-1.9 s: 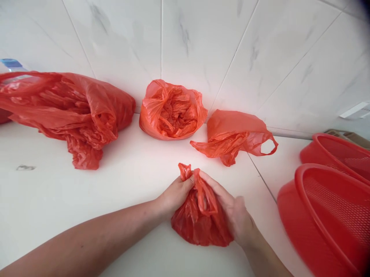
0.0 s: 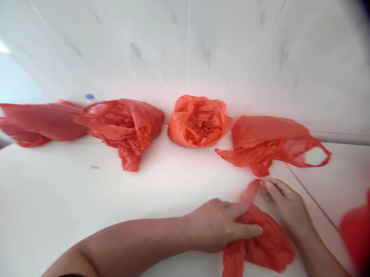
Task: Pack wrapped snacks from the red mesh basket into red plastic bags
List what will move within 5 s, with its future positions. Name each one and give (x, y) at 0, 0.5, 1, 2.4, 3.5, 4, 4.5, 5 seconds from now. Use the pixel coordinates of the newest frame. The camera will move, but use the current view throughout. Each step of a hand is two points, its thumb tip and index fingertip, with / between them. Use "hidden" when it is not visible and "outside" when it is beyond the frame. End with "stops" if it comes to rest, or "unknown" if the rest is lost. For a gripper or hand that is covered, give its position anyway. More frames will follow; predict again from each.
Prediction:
red plastic bag: (260, 240) (160, 207) (57, 174) stops
red plastic bag: (254, 156) (254, 156) (254, 156) (258, 183) (252, 191) (244, 190) (239, 202) (237, 213)

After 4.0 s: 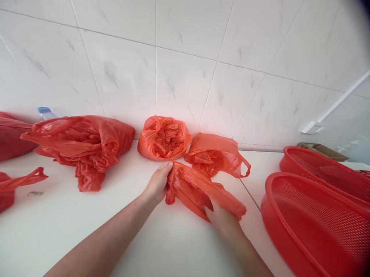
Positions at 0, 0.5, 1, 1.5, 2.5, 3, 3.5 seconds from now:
red plastic bag: (199, 192) (195, 203) (195, 213) (194, 211) (194, 216) (200, 214) (200, 211)
left hand: (177, 163)/(178, 168) (195, 215)/(204, 222) (179, 204)/(190, 206) (179, 211)/(190, 209) (200, 223)/(208, 200) (192, 218)/(200, 200) (168, 213)/(170, 221)
right hand: (204, 203)/(204, 197) (202, 230)/(197, 224) (210, 200)/(203, 202) (203, 215)/(205, 191) (212, 229)/(196, 202) (219, 218)/(210, 200) (180, 241)/(184, 249)

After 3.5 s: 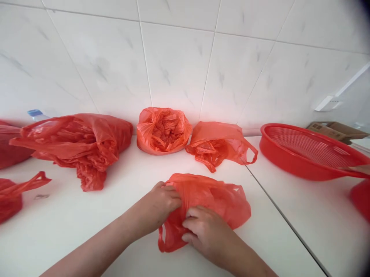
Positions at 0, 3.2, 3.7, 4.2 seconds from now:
red plastic bag: (205, 204) (210, 212) stops
left hand: (172, 207)/(174, 215) (176, 193)/(174, 178) stops
right hand: (187, 234)/(191, 242) (277, 175)/(271, 166) unknown

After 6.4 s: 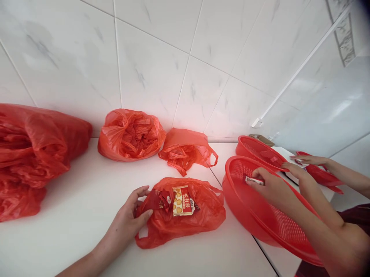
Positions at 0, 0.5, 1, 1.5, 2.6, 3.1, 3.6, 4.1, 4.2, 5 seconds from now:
red plastic bag: (184, 215) (183, 216) (180, 214) (190, 182) (198, 177) (194, 199) (188, 205) stops
red snack packet with white barcode label: (254, 181) (194, 217) (194, 217) hidden hidden hidden hidden hidden hidden hidden
left hand: (150, 205)/(148, 188) (151, 208)/(150, 189) (142, 212)/(148, 184) (153, 118)/(146, 95) (160, 148)/(160, 128) (164, 149)/(157, 155) (180, 173)/(188, 175) (178, 165)/(176, 171) (179, 167)/(177, 172) unknown
right hand: (247, 179)/(254, 182) (204, 191)/(200, 173) (209, 199)/(208, 194) (232, 169)/(236, 178) (230, 140)/(227, 144) (212, 156)/(194, 147) (189, 162)/(183, 170) (188, 172)/(179, 159) (188, 169)/(179, 159) (186, 162)/(183, 160)

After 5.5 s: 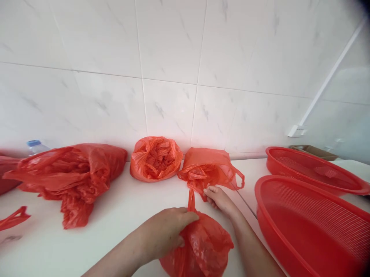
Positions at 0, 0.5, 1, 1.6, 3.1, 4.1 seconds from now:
red plastic bag: (201, 245) (87, 268) outside stops
red plastic bag: (199, 182) (199, 182) (199, 182) (200, 180) (219, 236) (206, 233)
left hand: (178, 240)/(199, 231) (40, 259)/(76, 250) (23, 253)/(49, 226) (194, 206)/(194, 184) (186, 184)/(190, 179) (175, 209)/(174, 216)

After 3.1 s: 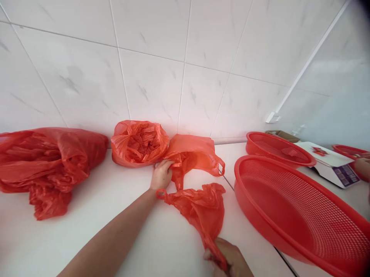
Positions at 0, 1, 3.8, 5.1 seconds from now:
red plastic bag: (201, 208) (189, 205) (183, 226) (188, 221)
left hand: (172, 167)/(176, 163) (161, 189)/(160, 196) (147, 233)/(163, 227) (166, 253)/(164, 267)
right hand: (213, 267)/(207, 266) (248, 248)/(246, 263) (212, 216)/(204, 213) (200, 194)/(195, 186)

